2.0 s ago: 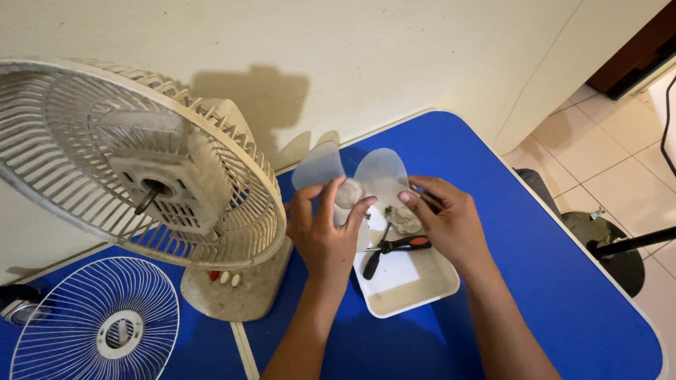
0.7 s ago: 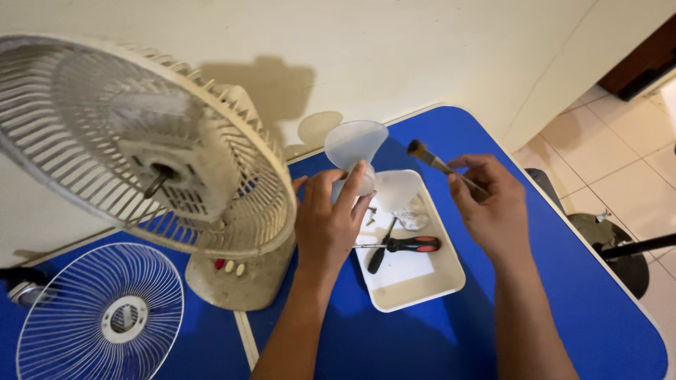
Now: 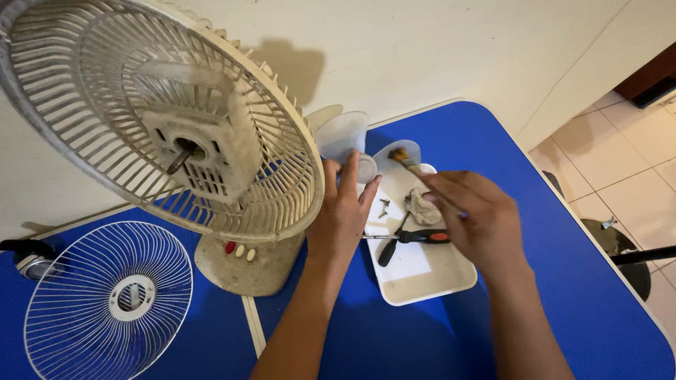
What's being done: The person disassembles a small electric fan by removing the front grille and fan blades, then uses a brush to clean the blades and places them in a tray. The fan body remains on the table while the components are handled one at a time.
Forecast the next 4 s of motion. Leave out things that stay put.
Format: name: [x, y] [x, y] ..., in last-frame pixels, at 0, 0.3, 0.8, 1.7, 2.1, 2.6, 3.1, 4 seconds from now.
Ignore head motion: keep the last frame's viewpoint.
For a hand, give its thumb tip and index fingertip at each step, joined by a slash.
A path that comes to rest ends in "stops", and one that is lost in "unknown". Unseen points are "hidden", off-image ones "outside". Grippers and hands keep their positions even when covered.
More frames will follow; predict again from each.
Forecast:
small wooden-handled paintbrush: [427, 180] [409, 189] [409, 192] [434, 180] [433, 186] [457, 183] [443, 193] [456, 178]
left hand: [377, 179]/[355, 153] [373, 179]/[351, 152] [375, 181]/[356, 151] [388, 186]/[370, 158] [385, 180]/[364, 151] [374, 173]/[349, 145] [381, 176]/[358, 149] [386, 184]/[366, 154]
right hand: [432, 196]/[427, 176] [420, 203]/[408, 186] [422, 208]/[410, 192] [433, 182]/[434, 174] [434, 183]/[431, 180] [458, 177]/[454, 174] [444, 191]/[441, 184] [458, 186]/[454, 172]

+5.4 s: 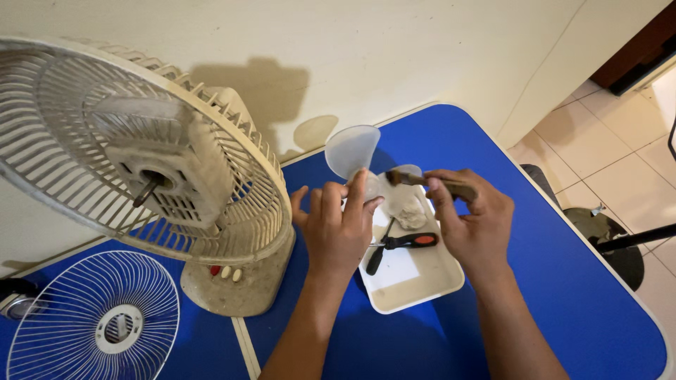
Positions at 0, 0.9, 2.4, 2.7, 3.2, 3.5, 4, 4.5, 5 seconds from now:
translucent plastic fan blade: [369, 185] [359, 183] [333, 171] [342, 166] [383, 190] [387, 191] [389, 183] [361, 172] [369, 175]
small wooden-handled paintbrush: [430, 183] [449, 173] [435, 187] [445, 164] [423, 160] [425, 164] [438, 162] [447, 166] [421, 180]
left hand: [380, 199]/[363, 174] [374, 196]/[356, 170] [349, 182]/[321, 159] [351, 181]/[332, 156] [373, 196]/[372, 172] [378, 201]/[379, 174] [380, 195]/[374, 170] [333, 170]/[335, 164] [363, 183]/[345, 172]
right hand: [430, 179]/[428, 175] [451, 165]/[447, 166] [437, 181]/[434, 183] [443, 173]/[436, 156] [407, 183]/[412, 159] [407, 186]/[409, 172] [411, 180]/[418, 171] [442, 171]/[434, 157] [423, 184]/[413, 171]

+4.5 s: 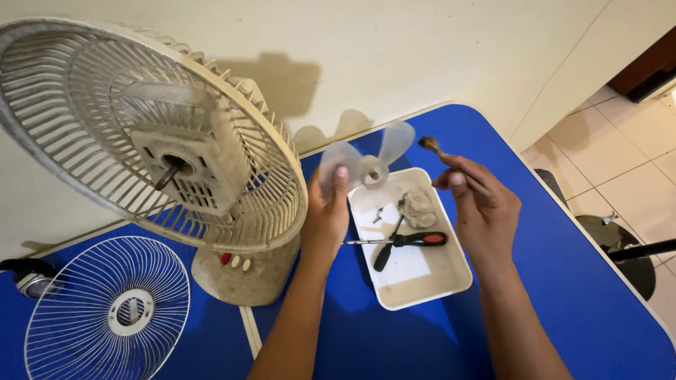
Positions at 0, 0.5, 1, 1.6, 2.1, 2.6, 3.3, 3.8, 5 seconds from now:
translucent plastic fan blade: [371, 172] [379, 176] [386, 189] [380, 196] [364, 198] [369, 197] [385, 197] [389, 195] [376, 184]
small wooden-handled paintbrush: [456, 167] [430, 181] [454, 179] [434, 184] [423, 186] [415, 185] [425, 192] [444, 187] [437, 188]
left hand: [343, 170]/[345, 163] [373, 182]/[354, 172] [383, 194]/[368, 181] [377, 200]/[363, 167] [364, 206]/[363, 189] [377, 214]/[367, 185] [389, 214]/[388, 185] [394, 219]/[395, 190] [383, 199]/[368, 170]
right hand: [451, 172]/[444, 158] [433, 184]/[423, 172] [455, 179]/[447, 171] [433, 184]/[426, 176] [420, 183]/[414, 177] [413, 187]/[409, 175] [423, 195]/[417, 185] [444, 186]/[438, 180] [439, 187]/[432, 181]

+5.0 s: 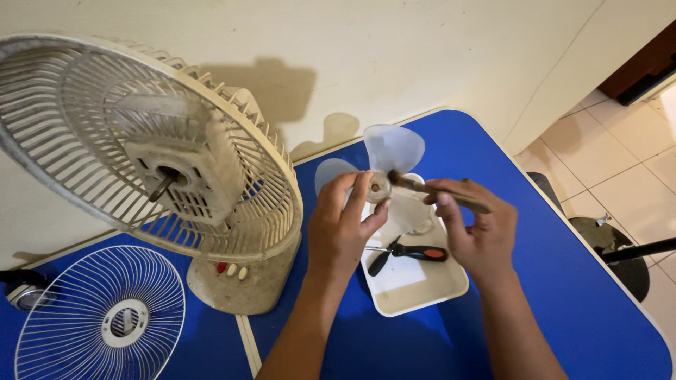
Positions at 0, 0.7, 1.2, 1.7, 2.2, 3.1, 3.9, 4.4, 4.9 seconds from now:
translucent plastic fan blade: [376, 187] [382, 194] [386, 198] [391, 205] [398, 210] [383, 198] [373, 190] [370, 186] [357, 186]
small wooden-handled paintbrush: [437, 191] [469, 173] [468, 173] [460, 179] [473, 178] [494, 178] [473, 174] [457, 175] [440, 187]
left hand: [383, 202]/[368, 173] [389, 210]/[378, 182] [393, 214]/[389, 187] [396, 225]/[395, 196] [408, 226]/[408, 201] [389, 216]/[383, 186] [381, 206]/[367, 176] [382, 201]/[364, 171] [371, 195]/[354, 167]
right hand: [438, 190]/[432, 184] [471, 169]/[465, 163] [470, 167]/[464, 162] [460, 176]/[454, 170] [472, 171]/[464, 165] [497, 166]/[487, 168] [475, 167]/[466, 165] [457, 174]/[451, 167] [438, 180]/[432, 175]

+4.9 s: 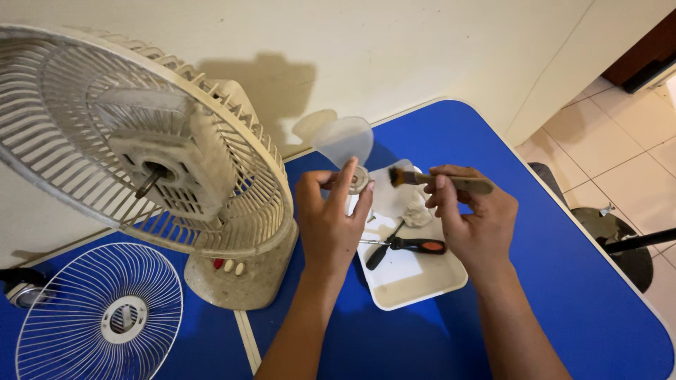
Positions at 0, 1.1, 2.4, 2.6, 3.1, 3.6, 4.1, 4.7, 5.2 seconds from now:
translucent plastic fan blade: [356, 179] [361, 200] [373, 185] [375, 186] [377, 184] [372, 184] [371, 187] [354, 179] [358, 180]
small wooden-handled paintbrush: [440, 180] [423, 180] [430, 183] [439, 177] [434, 187] [427, 191] [434, 185] [426, 186] [433, 186]
left hand: [370, 188]/[353, 160] [369, 211]/[369, 185] [379, 200]/[370, 169] [382, 199]/[374, 170] [379, 199]/[374, 170] [379, 198]/[371, 170] [379, 198]/[373, 174] [367, 189]/[350, 163] [374, 191]/[356, 166]
right hand: [438, 174]/[433, 168] [421, 180]/[418, 173] [429, 180]/[424, 171] [436, 172]/[433, 166] [433, 181]/[427, 177] [427, 188]/[422, 182] [433, 184]/[428, 175] [427, 182]/[423, 173] [433, 180]/[428, 175]

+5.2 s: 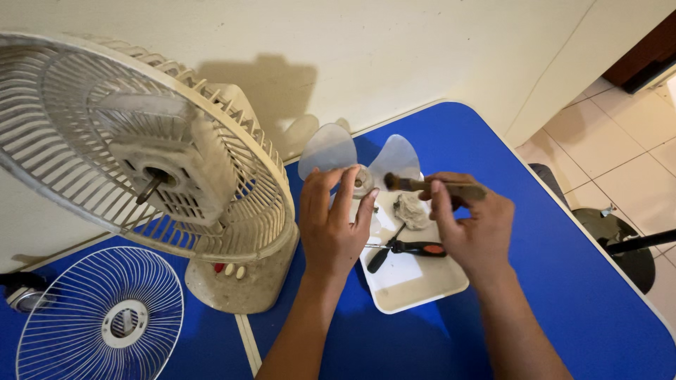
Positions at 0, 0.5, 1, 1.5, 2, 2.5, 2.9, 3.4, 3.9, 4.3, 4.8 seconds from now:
translucent plastic fan blade: [359, 182] [351, 178] [352, 178] [357, 180] [367, 185] [368, 187] [355, 183] [354, 181] [346, 177] [343, 177] [365, 185]
small wooden-handled paintbrush: [434, 187] [430, 190] [444, 183] [455, 176] [461, 173] [438, 183] [416, 202] [441, 184] [447, 183] [441, 185] [444, 175]
left hand: [375, 192]/[356, 167] [366, 188]/[344, 163] [368, 187]/[346, 165] [371, 193]/[353, 165] [378, 195]/[366, 168] [378, 198]/[369, 172] [367, 193]/[354, 166] [366, 193]/[350, 164] [361, 186]/[342, 160] [357, 185]/[337, 161] [380, 193]/[360, 167]
right hand: [434, 181]/[429, 176] [430, 184]/[428, 178] [442, 176]/[440, 170] [457, 171]/[450, 167] [461, 169]/[454, 163] [442, 185]/[433, 177] [444, 220]/[410, 194] [449, 185]/[433, 171] [455, 181]/[438, 174] [449, 186]/[436, 179] [429, 176]/[426, 168]

